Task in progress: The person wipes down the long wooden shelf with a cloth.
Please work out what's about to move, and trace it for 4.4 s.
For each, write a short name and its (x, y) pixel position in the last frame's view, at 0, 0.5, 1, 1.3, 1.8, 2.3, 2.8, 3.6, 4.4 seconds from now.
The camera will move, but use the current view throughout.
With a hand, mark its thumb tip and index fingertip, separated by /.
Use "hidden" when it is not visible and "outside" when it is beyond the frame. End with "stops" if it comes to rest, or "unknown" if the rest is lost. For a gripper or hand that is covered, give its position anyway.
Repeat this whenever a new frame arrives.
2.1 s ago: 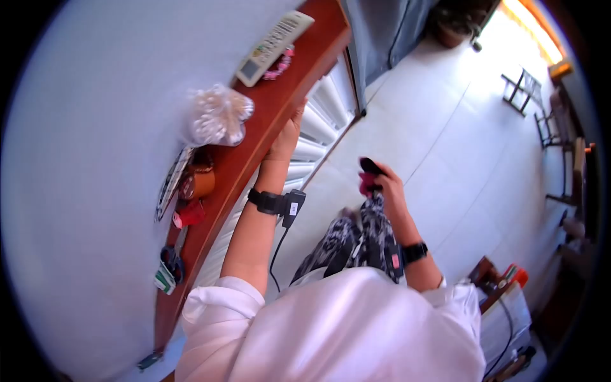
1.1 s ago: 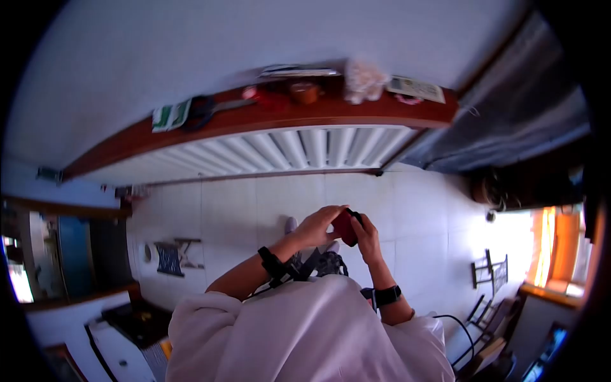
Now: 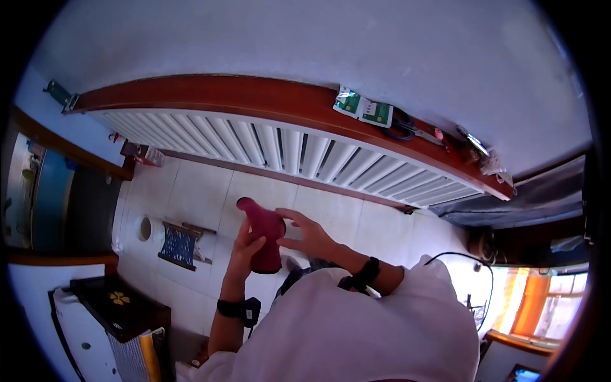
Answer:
magenta cloth with black trim: (264, 233) (246, 171) (235, 149) (236, 166) (286, 88) (291, 95) (238, 93) (286, 98) (302, 92)
left hand: (265, 239)/(256, 211) (241, 188)/(228, 162) (224, 159)/(224, 134) (223, 162)/(231, 152) (270, 80)/(270, 65) (227, 89)/(231, 79) (160, 129)/(162, 122) (140, 102)/(143, 94) (148, 106)/(149, 98)
right hand: (278, 243)/(280, 210) (259, 185)/(261, 161) (245, 170)/(249, 145) (247, 178)/(250, 165) (319, 89)/(331, 74) (274, 110)/(286, 95) (224, 111)/(229, 89) (275, 101)/(288, 93) (300, 98)/(305, 86)

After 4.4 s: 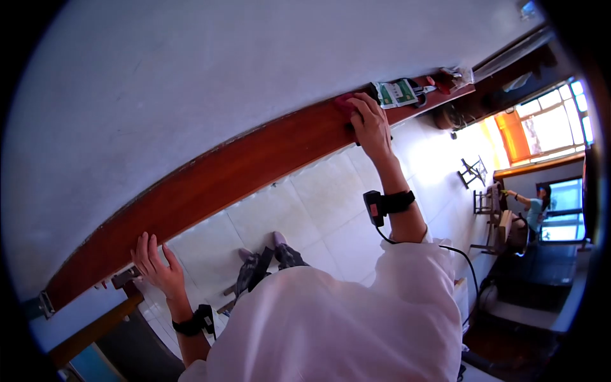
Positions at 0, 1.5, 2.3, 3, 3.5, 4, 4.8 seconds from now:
magenta cloth with black trim: (351, 108) (229, 183) (118, 261) (193, 202) (167, 224) (217, 189) (144, 236)
left hand: (160, 246)/(154, 235) (258, 206)/(228, 168) (131, 259)/(113, 246) (214, 207)/(201, 188) (182, 226)/(160, 211) (243, 197)/(224, 175) (156, 232)/(142, 219)
right hand: (355, 115)/(351, 100) (316, 188)/(308, 178) (342, 192)/(336, 179) (348, 193)/(341, 183) (331, 189)/(323, 178) (306, 188)/(295, 181) (317, 190)/(307, 183)

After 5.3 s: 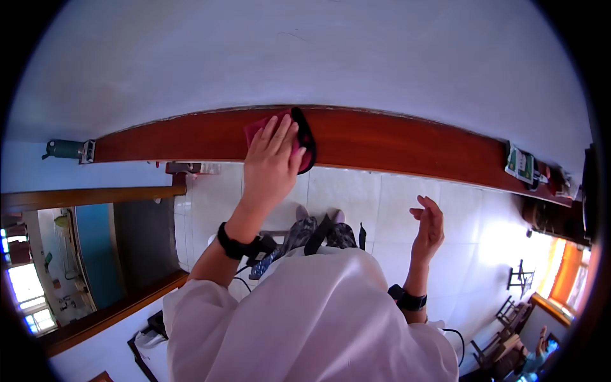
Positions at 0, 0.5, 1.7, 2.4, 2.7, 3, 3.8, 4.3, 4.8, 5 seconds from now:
magenta cloth with black trim: (284, 140) (372, 150) (358, 136) (365, 134) (363, 137) (370, 142) (452, 164) (313, 145) (281, 143) (209, 143)
left hand: (302, 149)/(296, 129) (353, 178)/(350, 145) (257, 137)/(256, 124) (261, 137)/(257, 123) (259, 136)/(257, 122) (261, 137)/(259, 122) (256, 135)/(260, 122) (235, 148)/(235, 131) (326, 171)/(317, 132) (244, 156)/(235, 127)
right hand: (428, 211)/(426, 199) (414, 199)/(410, 190) (342, 145)/(333, 123) (347, 149)/(333, 126) (344, 147)/(331, 123) (344, 160)/(331, 137) (434, 159)/(443, 138) (298, 165)/(285, 142) (401, 158)/(395, 145) (403, 158)/(394, 145)

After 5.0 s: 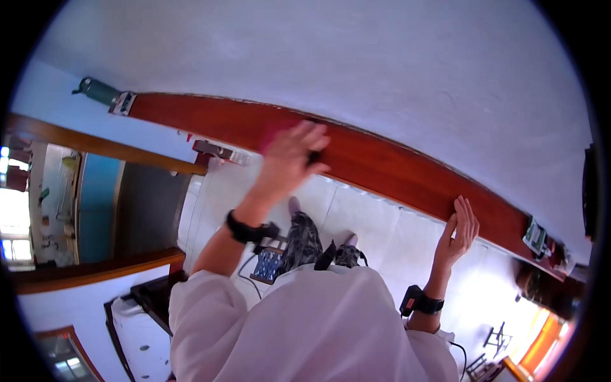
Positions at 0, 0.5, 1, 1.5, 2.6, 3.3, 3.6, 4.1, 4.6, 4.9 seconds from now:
magenta cloth with black trim: (289, 143) (326, 159) (190, 120) (250, 130) (137, 111) (134, 109) (185, 120) (160, 114) (140, 110) (190, 119)
left hand: (324, 169)/(325, 138) (344, 214)/(363, 175) (205, 135)/(208, 111) (269, 154)/(276, 128) (150, 113)/(149, 100) (145, 109)/(144, 98) (196, 143)/(205, 122) (170, 126)/(176, 108) (150, 116)/(152, 102) (199, 144)/(211, 126)
right hand: (460, 213)/(457, 201) (465, 208)/(468, 195) (466, 212)/(473, 197) (466, 213)/(474, 197) (301, 158)/(297, 146) (320, 149)/(320, 140) (309, 145)/(305, 137) (310, 149)/(308, 138) (316, 151)/(311, 141) (303, 153)/(298, 135)

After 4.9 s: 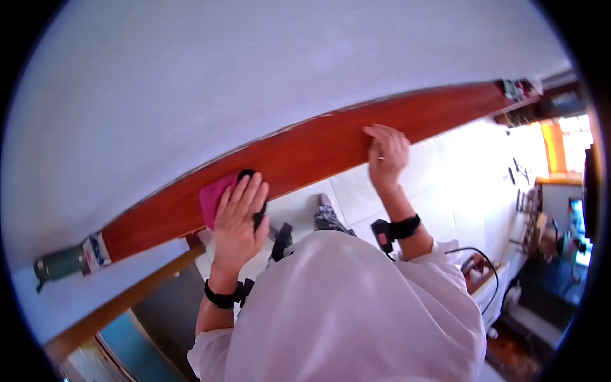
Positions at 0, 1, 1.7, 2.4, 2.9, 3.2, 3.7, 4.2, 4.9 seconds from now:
magenta cloth with black trim: (227, 199) (346, 156) (458, 130) (483, 117) (502, 107) (498, 112) (509, 108) (526, 103) (527, 103)
left hand: (263, 215)/(264, 185) (365, 176)/(385, 147) (440, 141)/(449, 121) (432, 141)/(441, 122) (472, 115)/(474, 99) (468, 113)/(467, 99) (476, 110)/(478, 97) (472, 100)/(464, 88) (475, 102)/(468, 93)
right hand: (379, 142)/(370, 129) (396, 201)/(399, 189) (437, 159)/(458, 143) (479, 116)/(486, 123) (499, 109)/(502, 112) (500, 113)/(496, 111) (510, 109)/(507, 107) (528, 103)/(524, 101) (526, 102)/(524, 100)

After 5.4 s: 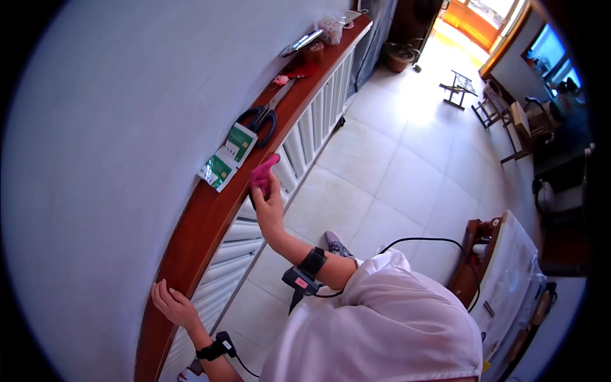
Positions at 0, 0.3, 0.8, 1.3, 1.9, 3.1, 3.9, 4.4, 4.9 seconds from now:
magenta cloth with black trim: (263, 176) (239, 209) (246, 205) (255, 193) (274, 152) (341, 62) (330, 76) (344, 54) (357, 41)
left hand: (168, 289)/(163, 281) (170, 290)/(165, 280) (170, 290)/(165, 279) (169, 290)/(165, 279) (169, 291)/(164, 280) (168, 289)/(162, 283) (169, 290)/(161, 280) (317, 105)/(316, 87) (318, 87)/(314, 74)
right hand: (254, 185)/(267, 168) (236, 221)/(247, 197) (246, 205)/(253, 194) (253, 189)/(256, 183) (269, 151)/(279, 148) (337, 67)/(342, 60) (327, 85)/(333, 72) (342, 62)/(349, 53) (354, 47)/(361, 40)

